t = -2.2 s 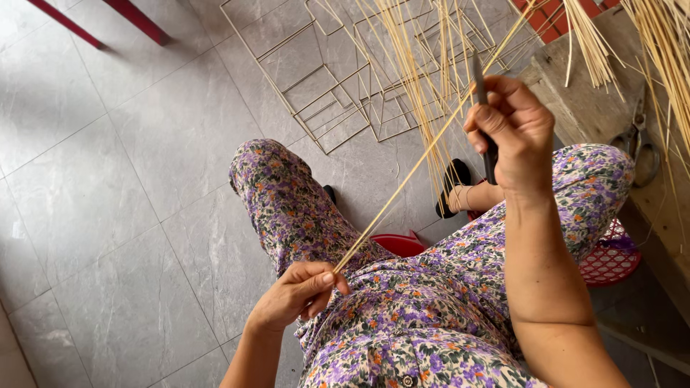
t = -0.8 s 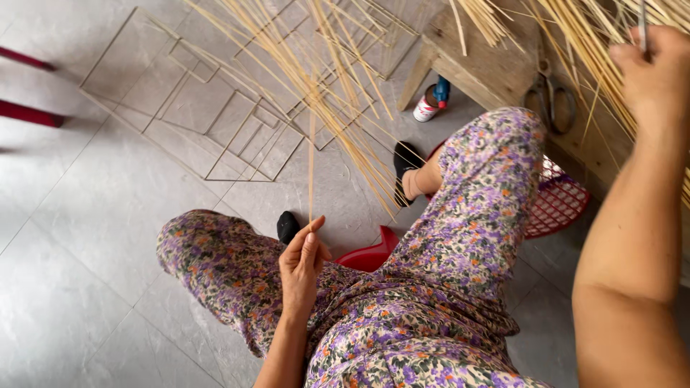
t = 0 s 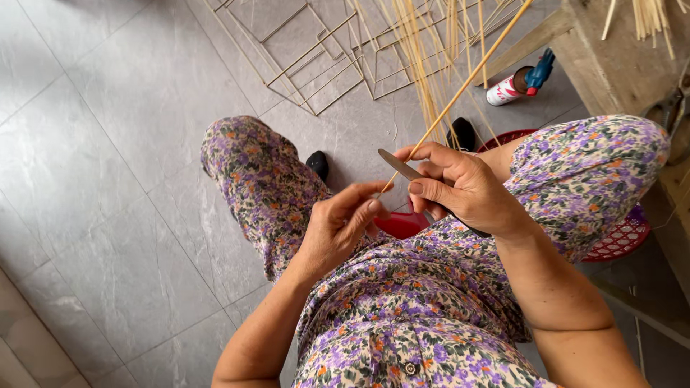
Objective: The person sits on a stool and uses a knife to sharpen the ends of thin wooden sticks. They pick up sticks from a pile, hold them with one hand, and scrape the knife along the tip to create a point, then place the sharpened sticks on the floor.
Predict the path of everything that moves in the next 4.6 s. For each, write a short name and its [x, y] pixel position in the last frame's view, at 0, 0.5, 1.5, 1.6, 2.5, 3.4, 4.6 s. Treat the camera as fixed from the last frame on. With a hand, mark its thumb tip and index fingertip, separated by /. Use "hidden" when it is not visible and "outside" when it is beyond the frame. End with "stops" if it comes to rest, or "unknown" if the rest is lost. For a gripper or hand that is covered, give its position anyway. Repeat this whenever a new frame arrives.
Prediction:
black-handled knife: [431, 194] [407, 207] [616, 124] [585, 144] [418, 209] [414, 210] [435, 191]
thin bamboo stick: [457, 97] [458, 90] [519, 113] [467, 109] [463, 121] [455, 118] [459, 122]
left hand: [380, 202]/[392, 186] [369, 207]/[377, 208] [284, 236]/[294, 235] [301, 222]/[309, 222] [364, 230]/[378, 233] [377, 217]/[388, 218] [375, 229]/[380, 220]
right hand: [414, 185]/[396, 158] [387, 206]/[377, 184] [645, 68]/[621, 33] [603, 90]/[574, 45] [410, 204]/[399, 185] [404, 210]/[394, 191] [423, 185]/[416, 175]

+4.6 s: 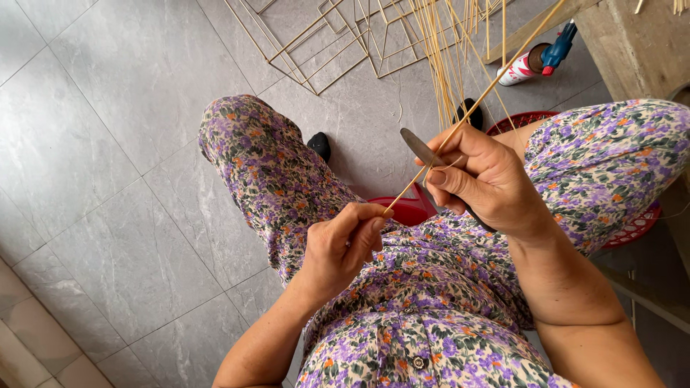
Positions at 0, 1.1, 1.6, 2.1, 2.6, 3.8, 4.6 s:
black-handled knife: [447, 180] [423, 201] [423, 192] [448, 174] [433, 187] [448, 169] [484, 138]
thin bamboo stick: [475, 106] [490, 91] [463, 88] [469, 90] [475, 87] [474, 84] [478, 96]
left hand: [382, 219]/[387, 210] [378, 206]/[384, 191] [384, 208]/[389, 193] [394, 210]/[402, 191] [393, 197]/[399, 178] [400, 194]/[401, 197] [382, 211]/[386, 214]
right hand: [435, 173]/[427, 163] [411, 192]/[399, 173] [416, 186]/[405, 172] [432, 166]/[422, 155] [421, 180]/[412, 164] [430, 162]/[422, 151] [469, 117]/[456, 117]

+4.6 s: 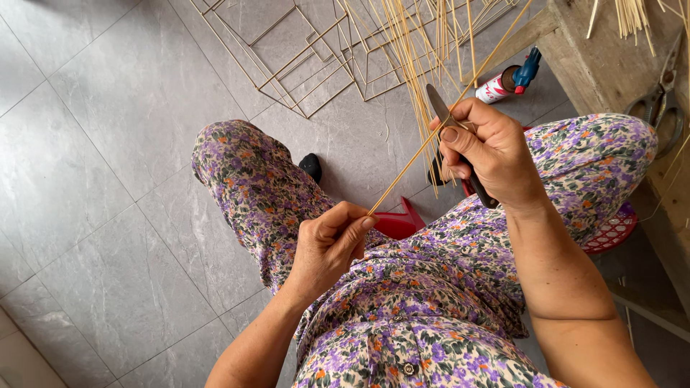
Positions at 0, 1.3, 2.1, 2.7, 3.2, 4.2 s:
black-handled knife: [461, 148] [502, 140] [465, 136] [468, 141] [431, 158] [428, 166]
thin bamboo stick: [453, 110] [447, 71] [457, 67] [440, 86] [450, 83] [457, 85]
left hand: [370, 219]/[375, 223] [388, 167]/[401, 171] [406, 147]/[418, 143] [372, 167]/[381, 168] [377, 162]/[383, 161] [375, 178]/[381, 174]
right hand: [446, 129]/[434, 130] [492, 96]/[496, 99] [452, 112]/[443, 108] [470, 96]/[443, 83] [413, 144]/[399, 129] [416, 144]/[401, 137]

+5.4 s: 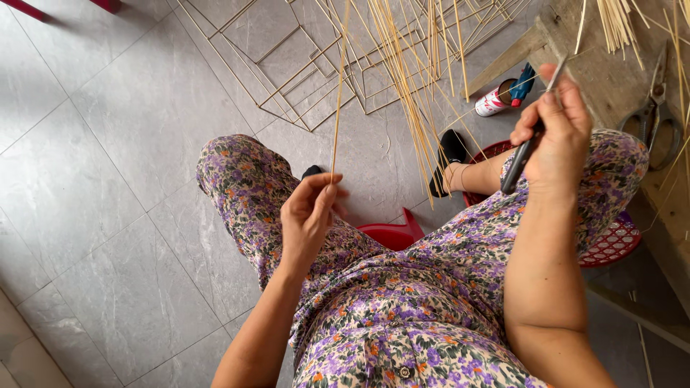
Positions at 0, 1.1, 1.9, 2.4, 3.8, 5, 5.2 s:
black-handled knife: [535, 126] [441, 63] [438, 105] [425, 130] outside [475, 87] [479, 79]
thin bamboo stick: [341, 86] [397, 70] hidden hidden hidden hidden hidden
bundle of thin bamboo sticks: [401, 81] [401, 81] outside outside [302, 11] [272, 37] [272, 37]
thin bamboo stick: [459, 45] [459, 45] [459, 45] [459, 45] [459, 45] [449, 1] outside
left hand: [332, 187]/[339, 178] [409, 93]/[403, 93] [400, 69]/[403, 65] [369, 38]/[379, 26] [327, 51]/[300, 30] [330, 195]/[325, 83] [312, 216]/[284, 108]
right hand: [543, 90]/[541, 70] [429, 66]/[435, 35] [412, 84]/[404, 65] [407, 130]/[415, 141] [663, 146]/[651, 148] [452, 58]/[455, 61] [456, 57]/[459, 61]

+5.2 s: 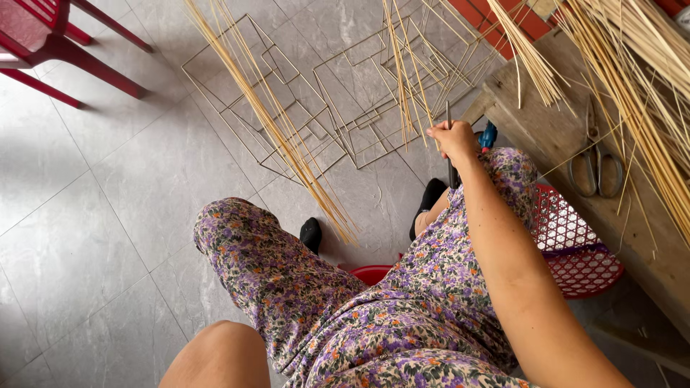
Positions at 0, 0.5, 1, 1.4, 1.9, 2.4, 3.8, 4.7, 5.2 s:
black-handled knife: [451, 145] [463, 149] [433, 225] [408, 262] [409, 231] [376, 258] [379, 259] [367, 253] [389, 244]
thin bamboo stick: [417, 75] [448, 50] [364, 199] [280, 278] [307, 255] [313, 275] [313, 282] [340, 226] [409, 115]
left hand: [276, 325]/[243, 269] [287, 335]/[253, 287] [362, 311]/[368, 268] [357, 282]/[371, 242] [326, 235]/[333, 219] [337, 243]/[338, 227] [343, 249]/[342, 228] [335, 242]/[334, 220] [273, 274]/[301, 257]
right hand: [427, 129]/[431, 131] [444, 121]/[445, 126] [401, 234]/[396, 234] [389, 247]/[379, 255] [412, 230]/[384, 212] [388, 253]/[359, 212] [392, 254]/[366, 214] [383, 242]/[357, 210] [394, 258]/[391, 251]

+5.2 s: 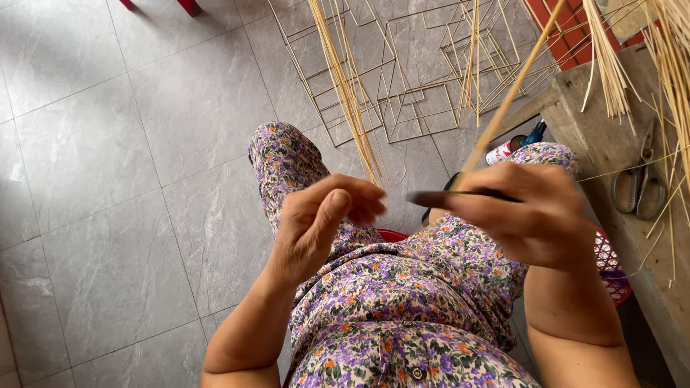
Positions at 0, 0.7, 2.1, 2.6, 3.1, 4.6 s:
black-handled knife: [474, 198] [492, 161] [515, 135] [568, 131] [462, 191] [450, 136]
thin bamboo stick: [515, 86] [510, 122] [476, 143] [457, 186] [383, 91] [370, 95]
left hand: [349, 192]/[374, 188] [390, 225]/[397, 251] [360, 234]/[370, 258] [336, 247]/[345, 271] [379, 159]/[389, 154] [388, 147]/[390, 137]
right hand: [471, 215]/[479, 204] [479, 172]/[486, 141] [505, 143]/[512, 105] [573, 108]/[578, 85] [446, 165]/[437, 162] [437, 108]/[438, 101]

